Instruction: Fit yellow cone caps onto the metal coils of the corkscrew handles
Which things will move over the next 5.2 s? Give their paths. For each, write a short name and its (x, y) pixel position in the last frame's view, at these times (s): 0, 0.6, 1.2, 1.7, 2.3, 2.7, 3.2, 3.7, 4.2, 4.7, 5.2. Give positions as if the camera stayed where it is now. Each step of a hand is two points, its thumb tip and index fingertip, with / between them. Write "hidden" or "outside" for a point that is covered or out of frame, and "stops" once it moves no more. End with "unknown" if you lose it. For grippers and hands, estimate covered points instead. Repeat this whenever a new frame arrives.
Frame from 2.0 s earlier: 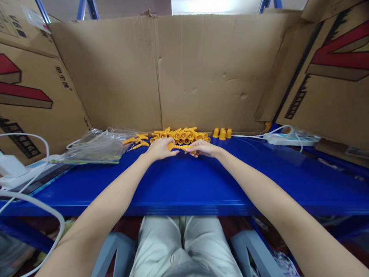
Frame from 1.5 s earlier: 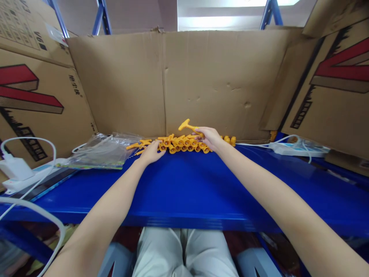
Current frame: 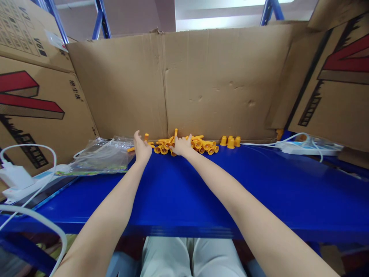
yellow corkscrew handle with metal coil: (148, 142) (150, 148) (155, 150) (159, 151) (165, 148) (164, 147) (167, 149) (173, 154) (177, 156) stops
yellow cone cap: (231, 143) hidden hidden (231, 145) (204, 139) (192, 150) (191, 153) (191, 157) (191, 156) stops
left hand: (146, 143)/(140, 130) (150, 144)/(141, 135) (153, 146)/(153, 139) (155, 147)/(159, 143) (162, 145)/(164, 140) (164, 143)/(167, 139) (165, 146)/(168, 142) (169, 152)/(173, 147) (173, 159)/(178, 154) (177, 156)/(181, 153) (175, 160)/(176, 157)
right hand: (170, 145)/(175, 137) (215, 133)/(214, 127) (225, 148)/(224, 146) (227, 150)/(225, 149) (205, 144)/(200, 136) (195, 153)/(188, 150) (192, 157)/(188, 157) (190, 162)/(187, 160) (193, 161)/(189, 160) (193, 160)/(188, 157) (191, 159)/(186, 155)

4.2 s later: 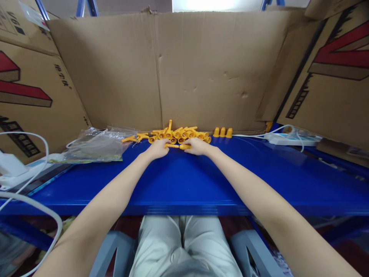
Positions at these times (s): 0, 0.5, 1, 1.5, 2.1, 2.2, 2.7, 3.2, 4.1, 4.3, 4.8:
right hand: (186, 151)/(182, 150) (186, 150)/(181, 147) (184, 149)/(179, 145) (186, 149)/(186, 143) (182, 144)/(187, 146) (183, 147)/(187, 145) (186, 134)/(187, 150) (185, 139)/(189, 151) (186, 145)/(188, 146) (186, 143)/(189, 148) (185, 149)/(188, 144)

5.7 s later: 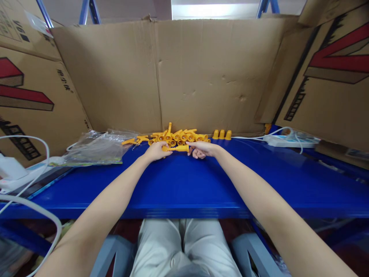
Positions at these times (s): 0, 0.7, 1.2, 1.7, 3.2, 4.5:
yellow corkscrew handle with metal coil: (168, 148) (168, 148) (168, 148) (168, 148) (182, 119) hidden
yellow cone cap: (183, 148) (183, 148) (183, 147) (182, 146) (193, 120) hidden
left hand: (172, 153)/(168, 150) (172, 153)/(168, 150) (172, 152)/(168, 150) (172, 151)/(168, 149) (168, 145)/(167, 149) unknown
right hand: (186, 140)/(189, 154) (185, 141)/(189, 153) (185, 140)/(188, 152) (185, 140)/(188, 151) (191, 120)/(192, 118) (221, 125)/(221, 120)

